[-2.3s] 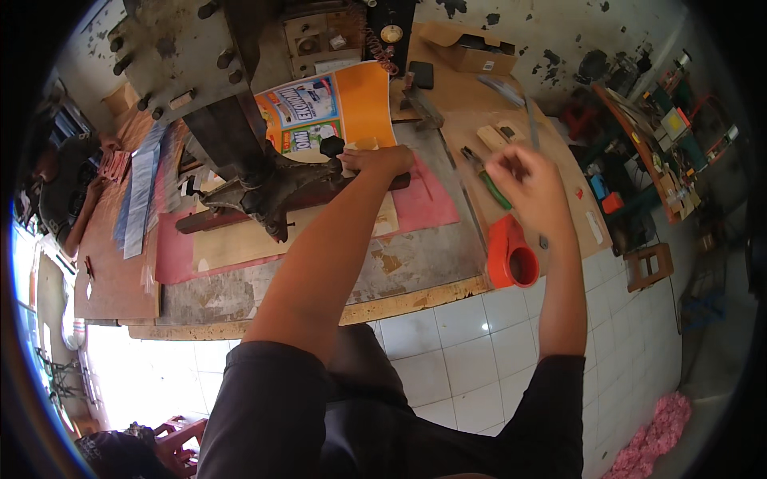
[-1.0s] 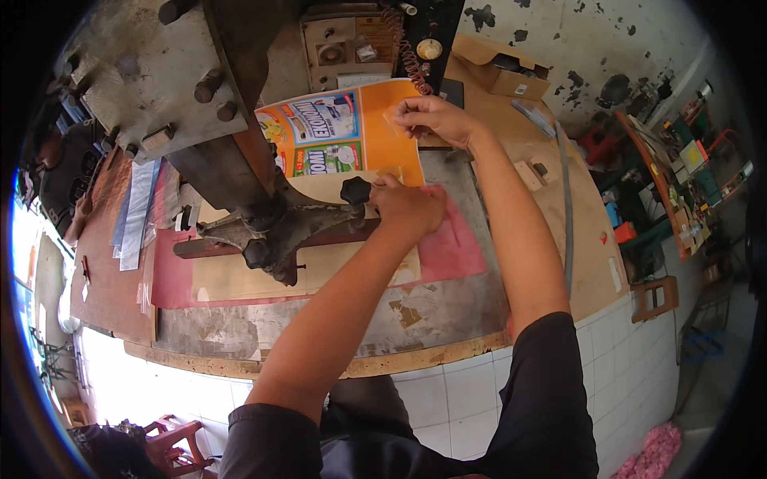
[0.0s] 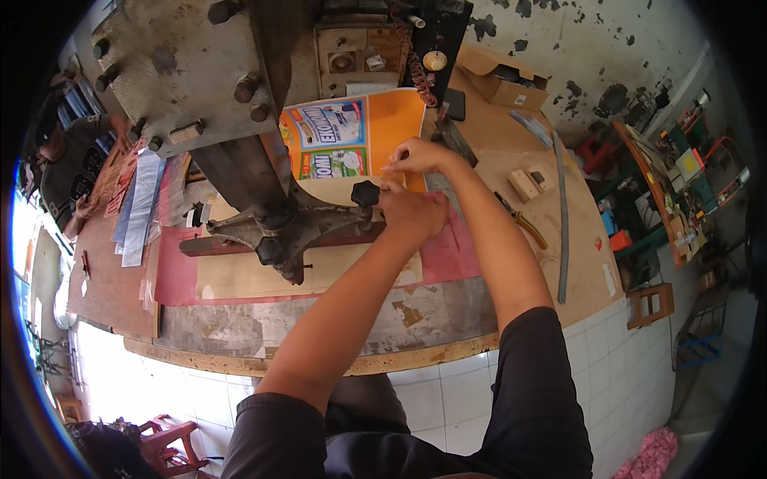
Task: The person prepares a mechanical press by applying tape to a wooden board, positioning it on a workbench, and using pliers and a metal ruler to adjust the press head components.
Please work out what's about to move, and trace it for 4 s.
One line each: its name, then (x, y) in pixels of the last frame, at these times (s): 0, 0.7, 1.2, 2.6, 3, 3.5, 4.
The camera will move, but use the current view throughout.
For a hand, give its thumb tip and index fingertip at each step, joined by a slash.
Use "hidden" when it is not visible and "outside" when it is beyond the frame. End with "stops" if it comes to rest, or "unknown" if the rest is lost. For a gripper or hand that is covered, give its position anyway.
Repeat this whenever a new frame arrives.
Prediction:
left hand: (436, 199)/(407, 198) (435, 196)/(403, 194) (434, 194)/(410, 203) (363, 404)/(367, 372) (288, 398)/(275, 373) (210, 365)/(191, 344) (214, 361)/(200, 338)
right hand: (379, 172)/(391, 169) (384, 183)/(402, 169) (389, 166)/(392, 159) (391, 192)/(387, 181) (389, 180)/(396, 174) (419, 297)/(429, 274) (418, 315)/(429, 296)

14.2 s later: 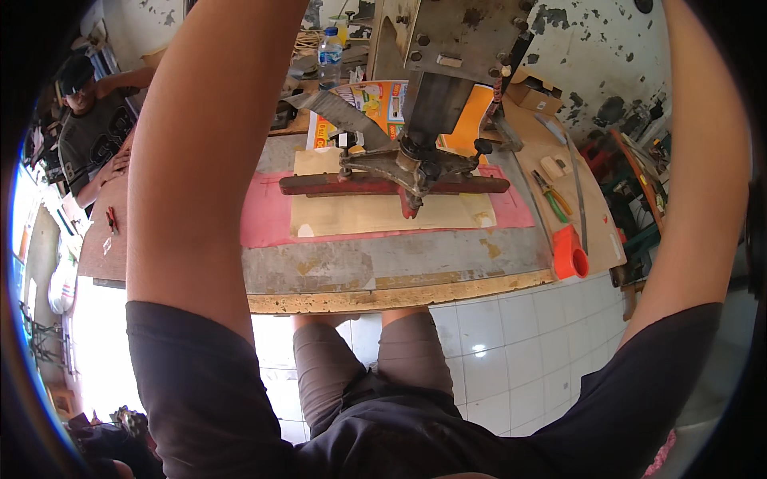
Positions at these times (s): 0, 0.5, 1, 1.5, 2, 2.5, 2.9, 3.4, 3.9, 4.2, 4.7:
green and yellow handled pliers: (550, 194) (550, 194) (550, 194) (550, 194) (550, 194) (550, 194) (550, 192) (518, 155) (488, 169) stops

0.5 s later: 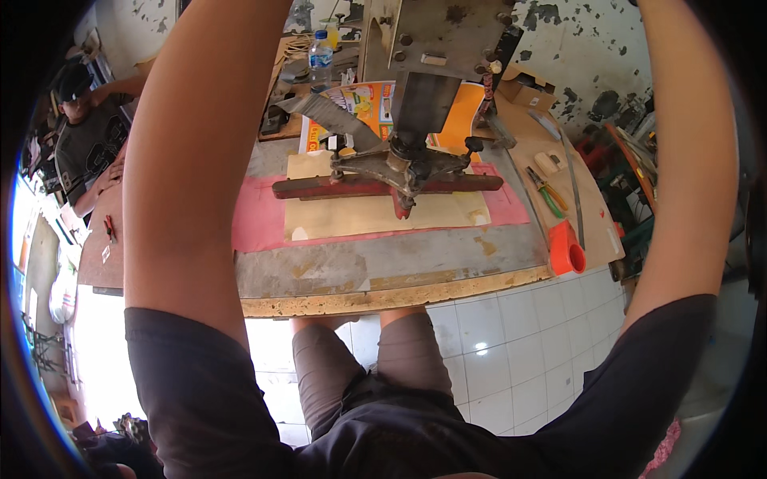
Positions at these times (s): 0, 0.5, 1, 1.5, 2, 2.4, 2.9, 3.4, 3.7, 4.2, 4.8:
green and yellow handled pliers: (546, 190) (546, 190) (546, 190) (546, 190) (546, 190) (541, 186) (507, 150) (477, 165) (477, 166) (478, 170) (477, 174)

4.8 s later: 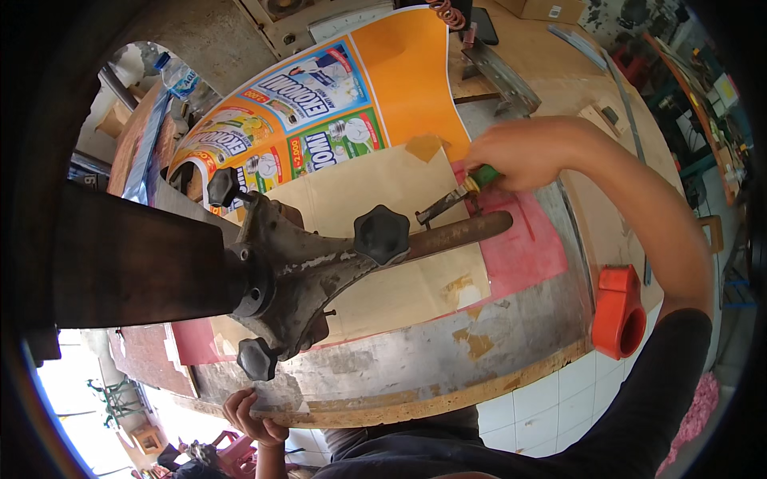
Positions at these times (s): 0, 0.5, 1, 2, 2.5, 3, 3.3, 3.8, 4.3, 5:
green and yellow handled pliers: (467, 187) (457, 182) (391, 274) (306, 384) (177, 258) (215, 263) (215, 252) (210, 247) (214, 256) (217, 260)
left hand: (268, 417)/(252, 397) (268, 409)/(254, 393) (274, 406)/(264, 396) (283, 442)/(279, 409) (154, 280)/(166, 276) (181, 286)/(179, 286) (183, 279)/(179, 275) (176, 276)/(168, 277) (179, 280)/(169, 278) (182, 282)/(170, 277)
right hand: (502, 188)/(476, 181) (515, 160)/(500, 149) (500, 145)/(486, 136) (281, 437)/(271, 414) (328, 410)/(327, 389) (335, 405)/(333, 393) stops

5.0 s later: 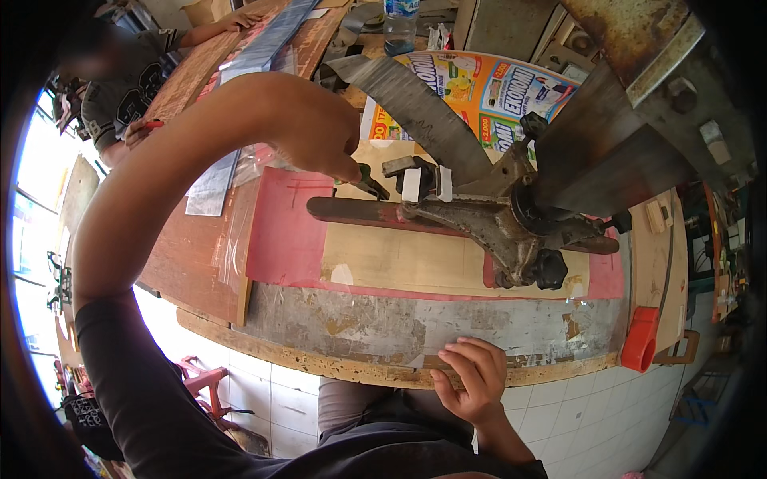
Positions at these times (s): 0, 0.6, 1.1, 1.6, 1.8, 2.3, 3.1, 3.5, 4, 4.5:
green and yellow handled pliers: (361, 177) (344, 177) (369, 185) (342, 179) (349, 177) (362, 182) (346, 173) (323, 125) (327, 301) (348, 316)
left hand: (351, 174)/(312, 163) (346, 169)/(319, 170) (372, 177)/(309, 164) (346, 168)/(307, 176) (349, 171)/(296, 180) (359, 179)/(288, 169) (342, 175)/(314, 175) (320, 138)/(296, 129) (323, 317)/(303, 313) (342, 330)/(324, 324)
right hand: (435, 370)/(443, 357) (434, 373)/(443, 360) (437, 369)/(443, 359) (433, 371)/(439, 361) (437, 369)/(441, 360) (437, 367)/(443, 359) (439, 359)/(445, 353) (435, 351)/(444, 349) stops

